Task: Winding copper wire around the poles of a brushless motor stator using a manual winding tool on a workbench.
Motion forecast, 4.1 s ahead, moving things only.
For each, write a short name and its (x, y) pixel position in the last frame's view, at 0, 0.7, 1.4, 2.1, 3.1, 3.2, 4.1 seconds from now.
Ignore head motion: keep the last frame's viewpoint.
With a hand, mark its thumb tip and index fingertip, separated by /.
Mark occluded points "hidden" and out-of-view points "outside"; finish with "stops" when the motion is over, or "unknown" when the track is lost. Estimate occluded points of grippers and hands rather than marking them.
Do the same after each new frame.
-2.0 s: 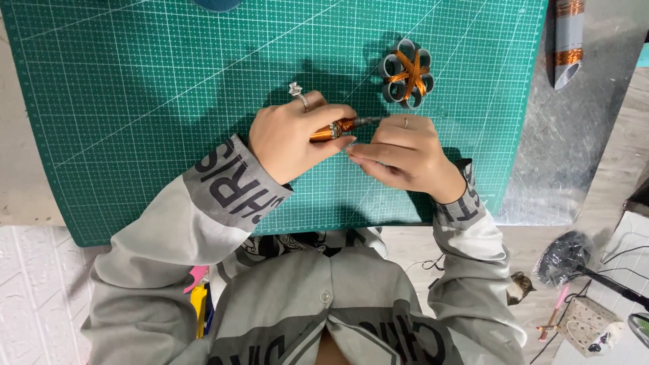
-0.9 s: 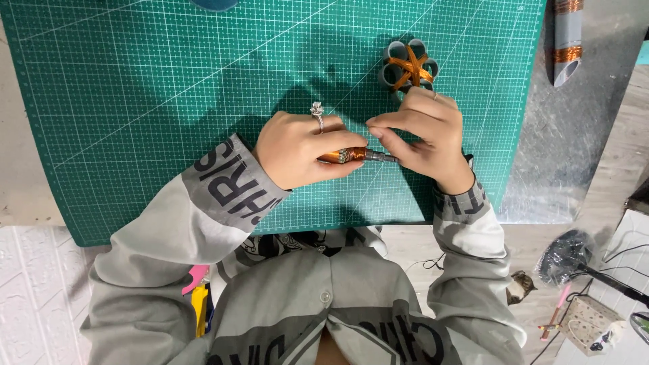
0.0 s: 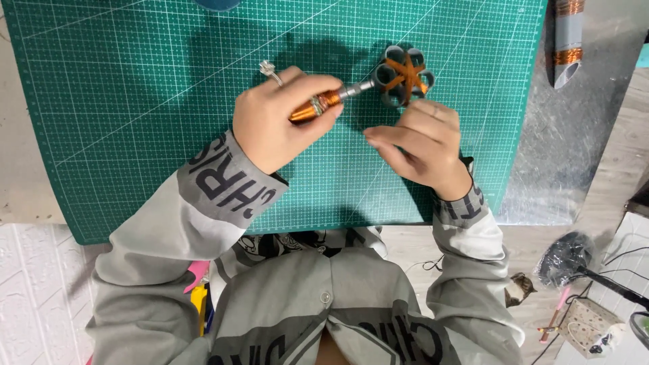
copper-wrapped winding tool with metal tip: (329, 100) (348, 124) (347, 135) (337, 121) (341, 117) (343, 122) (350, 146)
left hand: (337, 107)/(340, 90) (349, 118)/(351, 112) (357, 139)/(360, 119) (345, 120)/(350, 113) (341, 126)/(353, 106) (341, 130)/(352, 114) (340, 150)/(348, 140)
right hand: (371, 133)/(367, 132) (354, 133)/(352, 126) (359, 131)/(354, 139) (355, 129)/(348, 139) (368, 133)/(355, 137) (370, 132)/(356, 135) (365, 129)/(354, 128)

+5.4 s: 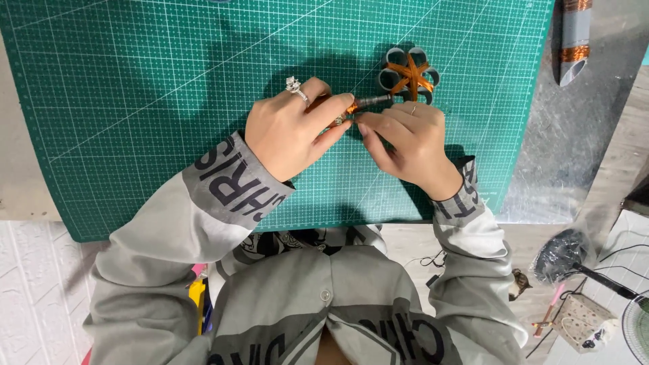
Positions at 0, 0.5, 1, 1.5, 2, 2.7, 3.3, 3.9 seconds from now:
copper-wrapped winding tool with metal tip: (351, 109) (345, 129) (355, 144) (352, 132) (338, 104) (316, 71) (295, 57) (273, 54)
gray six-ring stator with copper windings: (409, 75) (409, 75) (409, 75) (409, 75) (402, 77) (477, 44) (517, 45) (485, 79)
left hand: (346, 117)/(350, 105) (343, 127)/(339, 126) (346, 138)/(355, 135) (357, 133)/(362, 122) (351, 116)/(352, 93) (328, 84)/(329, 59) (302, 52)/(303, 31) (279, 35)/(278, 8)
right hand: (365, 124)/(356, 120) (357, 119)/(357, 123) (359, 129)/(360, 130) (397, 90)/(386, 90) (385, 91)/(384, 42) (507, 32)/(491, 19) (547, 26)/outside (489, 58)/(474, 25)

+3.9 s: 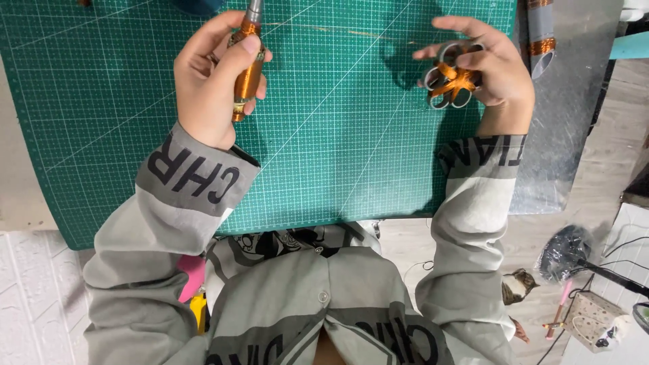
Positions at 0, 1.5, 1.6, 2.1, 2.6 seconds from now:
copper-wrapped winding tool with metal tip: (247, 61) (316, 115) (319, 122) (321, 136) (323, 135)
gray six-ring stator with copper windings: (454, 76) (452, 49) stops
left hand: (251, 42)/(250, 19) (325, 127)/(329, 105) (328, 129)/(332, 107) (331, 139)/(337, 124) (336, 148)/(338, 129)
right hand: (456, 56)/(438, 27) (368, 123)/(373, 84) (377, 117)/(373, 82) (344, 138)/(341, 118) (337, 148)/(332, 133)

